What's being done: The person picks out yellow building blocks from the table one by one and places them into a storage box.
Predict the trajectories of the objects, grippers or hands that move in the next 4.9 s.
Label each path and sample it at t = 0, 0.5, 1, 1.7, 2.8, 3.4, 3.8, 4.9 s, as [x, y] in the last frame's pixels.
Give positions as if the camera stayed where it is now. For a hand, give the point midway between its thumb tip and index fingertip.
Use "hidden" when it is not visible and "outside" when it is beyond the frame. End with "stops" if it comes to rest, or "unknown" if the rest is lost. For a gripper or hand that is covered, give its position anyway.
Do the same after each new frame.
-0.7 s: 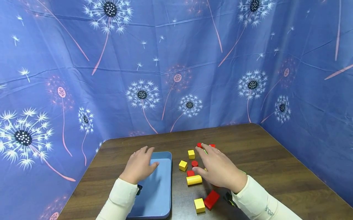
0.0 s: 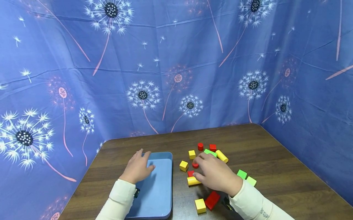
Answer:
yellow cylinder block: [194, 181] [194, 181] [194, 181] [193, 180] [190, 177] [176, 174] [170, 174] [157, 186]
left hand: [155, 160] [150, 162] [145, 164] [137, 164] stops
right hand: [197, 172] [199, 175] [199, 178] [200, 182] [197, 179] [183, 176] [176, 176] [162, 188]

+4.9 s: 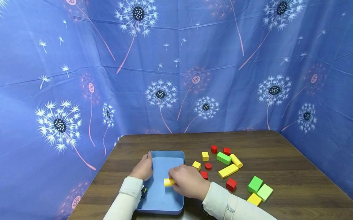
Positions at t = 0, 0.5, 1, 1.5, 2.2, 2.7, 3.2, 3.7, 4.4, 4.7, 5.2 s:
yellow cylinder block: [170, 182] [171, 186] [172, 186] [172, 187] [174, 191] stops
yellow cube block: [196, 166] [196, 166] [196, 166] [196, 166] [195, 165] [194, 165] [195, 165] [195, 166] [195, 167] [193, 166] [189, 163]
right hand: [176, 184] [175, 188] [176, 189] [176, 183] [190, 166] [197, 166] [198, 167] [198, 168] [198, 168] [197, 167] [191, 164]

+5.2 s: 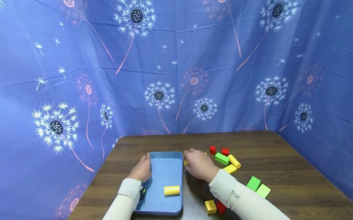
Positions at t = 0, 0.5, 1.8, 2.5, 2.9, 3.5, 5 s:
yellow cube block: [186, 163] [179, 164] [170, 179] hidden hidden hidden [176, 183]
right hand: [189, 164] [181, 166] [172, 180] [172, 183] [173, 184] [174, 180] [189, 166]

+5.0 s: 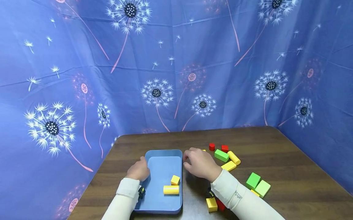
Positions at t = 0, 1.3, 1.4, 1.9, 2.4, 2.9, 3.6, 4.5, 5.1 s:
right hand: [188, 163] [195, 161] [195, 162] [196, 162] [198, 164] [198, 163] [201, 169] [199, 159] [190, 157]

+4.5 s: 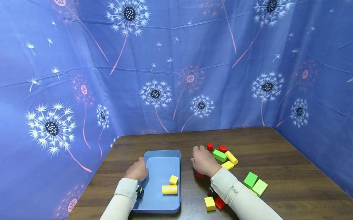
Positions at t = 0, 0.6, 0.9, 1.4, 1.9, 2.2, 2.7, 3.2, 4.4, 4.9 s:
yellow cube block: hidden hidden hidden [186, 158] [181, 159] [178, 158] [172, 160] [169, 168] [158, 183] [158, 187]
right hand: [197, 158] [189, 157] [185, 160] [183, 161] [180, 161] [176, 159] [174, 163] [170, 172] [159, 188] [159, 192]

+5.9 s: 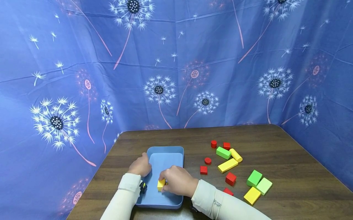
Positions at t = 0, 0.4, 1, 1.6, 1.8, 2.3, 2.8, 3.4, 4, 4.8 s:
right hand: [163, 189] [162, 190] [167, 183] [176, 180] [179, 179] [189, 176] [198, 176] [208, 172] [220, 168] [229, 169]

